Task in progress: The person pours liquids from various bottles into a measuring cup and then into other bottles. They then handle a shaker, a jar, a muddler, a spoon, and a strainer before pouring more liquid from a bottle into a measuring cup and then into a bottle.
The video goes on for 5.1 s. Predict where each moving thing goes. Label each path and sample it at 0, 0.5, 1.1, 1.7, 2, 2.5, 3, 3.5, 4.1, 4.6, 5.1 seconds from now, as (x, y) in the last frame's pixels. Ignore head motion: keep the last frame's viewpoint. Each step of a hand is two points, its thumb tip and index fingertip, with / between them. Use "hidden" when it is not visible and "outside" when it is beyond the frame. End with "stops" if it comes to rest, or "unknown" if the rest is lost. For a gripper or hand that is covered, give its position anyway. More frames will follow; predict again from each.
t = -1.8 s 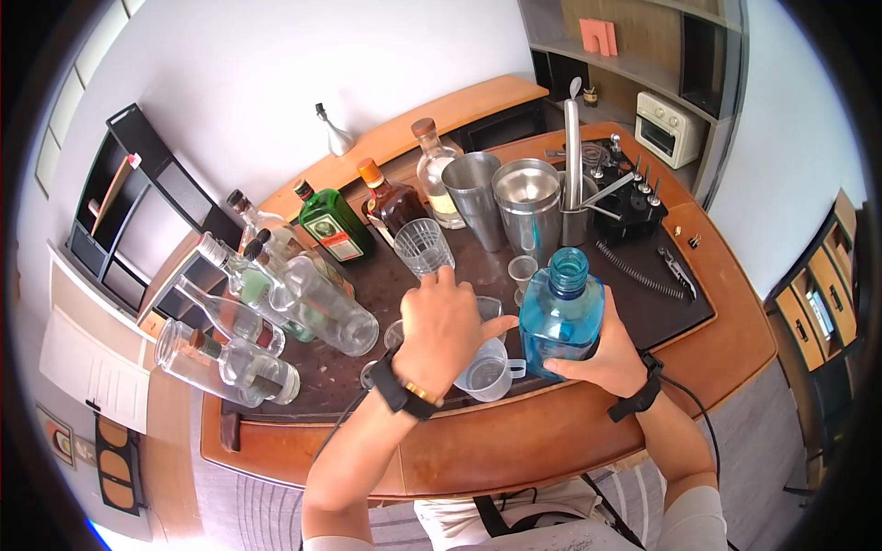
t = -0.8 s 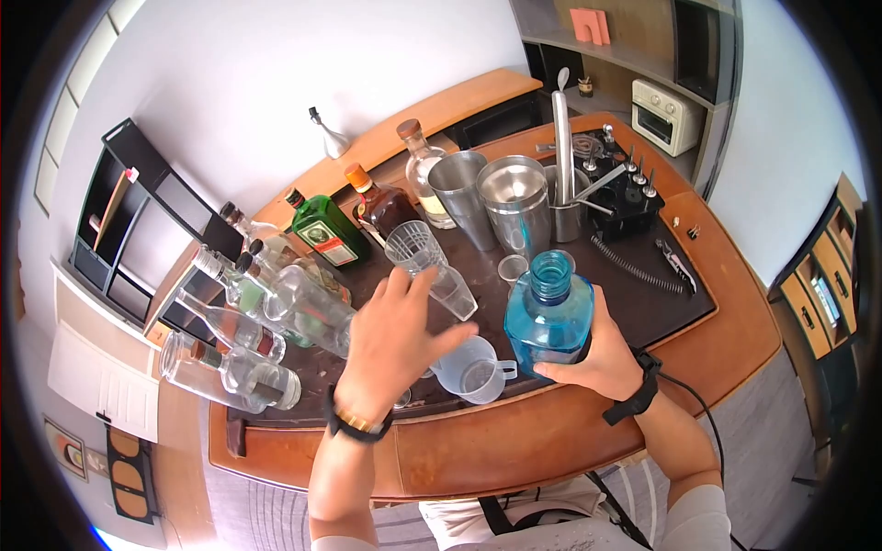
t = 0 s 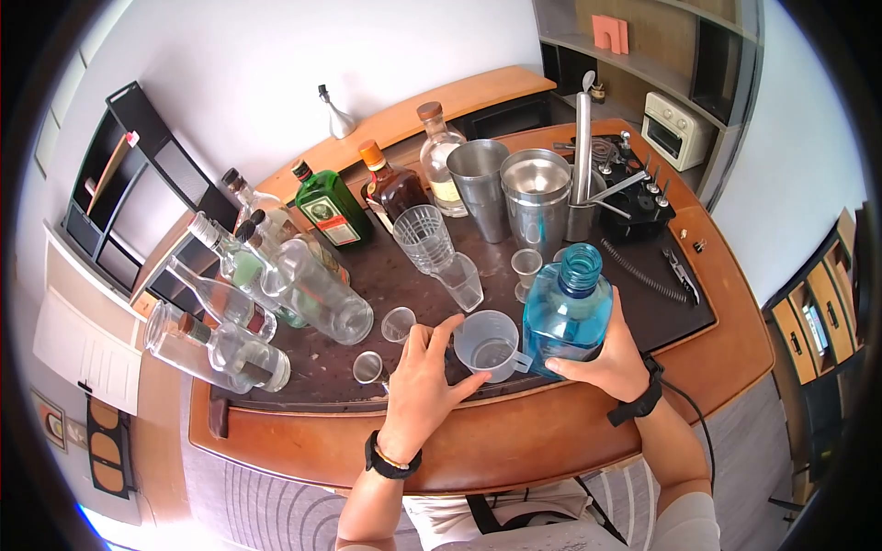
dark blue bottle cap: hidden hidden (190, 367) (172, 373) (172, 370) (172, 366) (173, 365) (177, 366) stops
left hand: (484, 374)/(458, 317) (478, 374)/(453, 314) (152, 364)/(173, 296) (135, 361)/(155, 315) (136, 359)/(156, 312) stops
right hand: (551, 366)/(577, 285) (562, 360)/(591, 282) (579, 357)/(566, 276) (596, 346)/(547, 276) (603, 344)/(548, 274) (604, 339)/(547, 270) (609, 334)/(551, 268) (610, 333)/(550, 264) (613, 336)/(551, 267) (610, 336)/(549, 267) (572, 366)/(564, 275)

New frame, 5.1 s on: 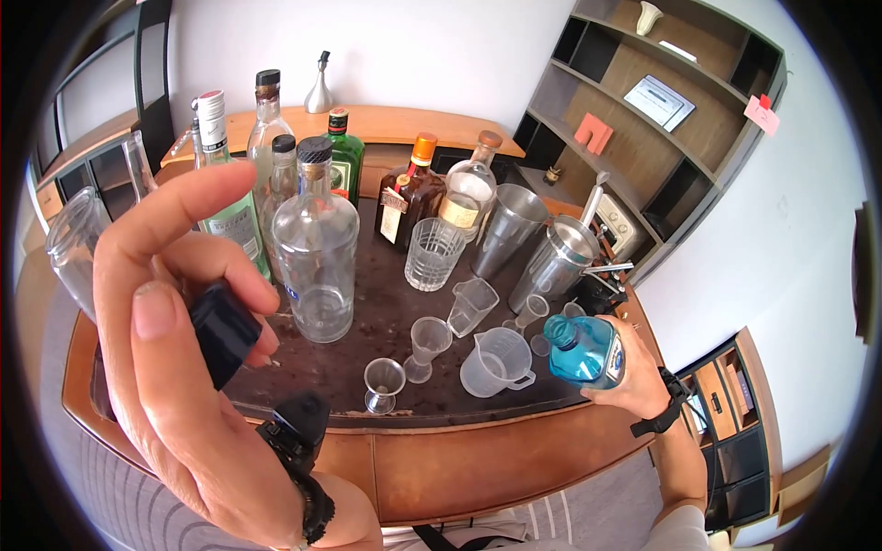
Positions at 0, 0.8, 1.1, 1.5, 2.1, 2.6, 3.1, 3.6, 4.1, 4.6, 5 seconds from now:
blue gin bottle: (586, 351) (602, 380) (560, 405) (560, 409) (588, 419) (589, 414) (575, 421) (467, 396) (427, 351) (423, 345) (431, 349)
dark blue bottle cap: (222, 333) (454, 281) (365, 311) hidden hidden hidden hidden (315, 324) (218, 250) (234, 250) (236, 254)
steel jigger: (383, 384) (383, 384) (383, 384) (383, 385) (376, 327) (385, 312) stops
clear plastic jigger: (427, 347) (427, 347) (427, 347) (427, 347) (427, 347) (427, 347) (430, 319) hidden hidden hidden hidden
left hand: (141, 269)/(208, 188) (474, 291)/(424, 193) (361, 344)/(403, 275) (391, 415)/(359, 388) (385, 345)/(368, 344) (426, 401)/(412, 397) (427, 368)/(415, 357) (357, 297)/(363, 290) (259, 198)/(262, 193) (280, 201)/(282, 196) (284, 197)/(289, 188)
right hand: (587, 393)/(600, 322) (596, 432)/(604, 345) (551, 471)/(555, 362) (550, 473)/(552, 362) (577, 479)/(579, 372) (577, 477)/(580, 368) (562, 486)/(568, 376) (465, 457)/(474, 340) (411, 398)/(440, 317) (406, 397)/(448, 304) (532, 387)/(559, 326)

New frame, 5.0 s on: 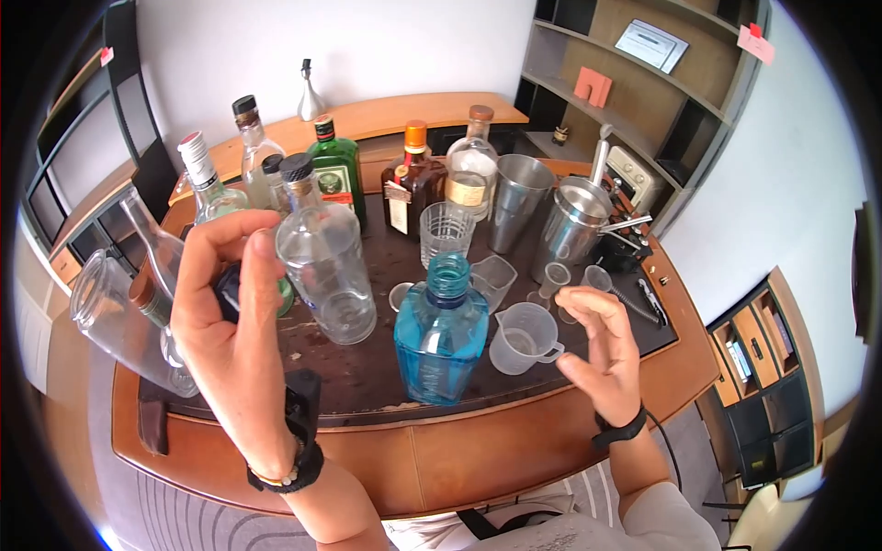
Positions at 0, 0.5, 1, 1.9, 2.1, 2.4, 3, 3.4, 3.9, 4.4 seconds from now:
dark blue bottle cap: (230, 289) (250, 289) (263, 293) (281, 299) (281, 300) (302, 303) hidden hidden hidden hidden
plastic measuring cup with handle: (524, 339) (524, 339) (526, 341) (546, 372) (551, 370) (576, 309) (538, 246) (544, 242) (547, 238) (545, 234)
left hand: (260, 229)/(267, 216) (284, 233)/(289, 225) (300, 238)/(304, 230) (320, 238)/(321, 236) (318, 241)/(322, 234) (346, 267)/(342, 245) (454, 315)/(433, 257) (463, 310)/(435, 264) (464, 309)/(428, 276) (464, 308)/(424, 278)
right hand: (554, 364)/(573, 297) (563, 366)/(564, 344) (557, 355)/(552, 357) (581, 379)/(577, 374) (589, 375)/(584, 369) (623, 309)/(612, 311) (594, 221)/(592, 227) (589, 209)/(599, 220) (581, 196)/(594, 205) (569, 191)/(595, 197)

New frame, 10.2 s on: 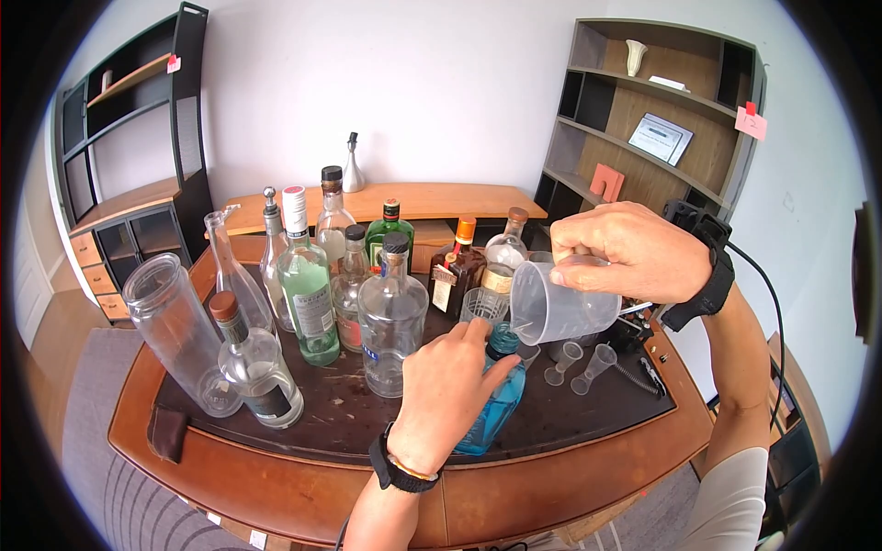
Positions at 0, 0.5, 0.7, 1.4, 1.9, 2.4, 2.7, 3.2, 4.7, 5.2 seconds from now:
dark blue bottle cap: hidden hidden hidden (451, 327) (506, 322) (509, 322) (514, 326) (508, 332) stops
plastic measuring cup with handle: (564, 302) (564, 303) (563, 304) (586, 307) (571, 381) (564, 389) (558, 386) (555, 388) stops
right hand: (564, 275)/(586, 261) (564, 278)/(595, 260) (563, 280)/(594, 261) (622, 289)/(629, 299) (602, 375)/(599, 379) (591, 388)/(591, 390) (587, 390)/(584, 393) (583, 392)/(580, 396) stops

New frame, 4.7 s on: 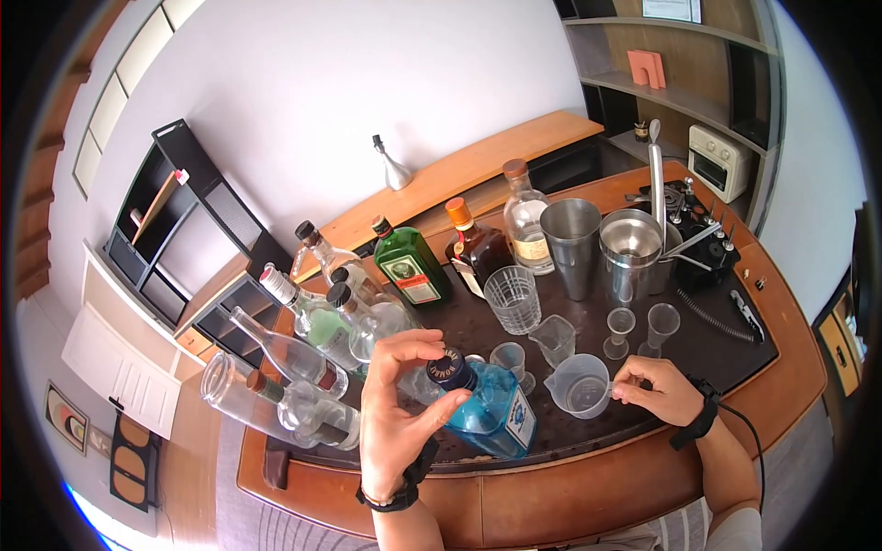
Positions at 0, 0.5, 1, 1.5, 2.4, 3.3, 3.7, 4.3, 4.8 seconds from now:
blue gin bottle: (488, 409) (488, 409) (488, 409) (488, 409) (490, 409) (490, 410) (461, 421) (351, 408) (358, 393)
dark blue bottle cap: (446, 368) (447, 368) (449, 368) (449, 368) (454, 365) (458, 362) (400, 390) (285, 379) (300, 361)
left hand: (461, 388)/(436, 354) (462, 390)/(444, 361) (456, 393)/(442, 363) (463, 393)/(442, 364) (468, 385)/(445, 342) (471, 383)/(451, 354) (422, 403)/(399, 377) (299, 378)/(288, 373) (312, 363)/(301, 360)

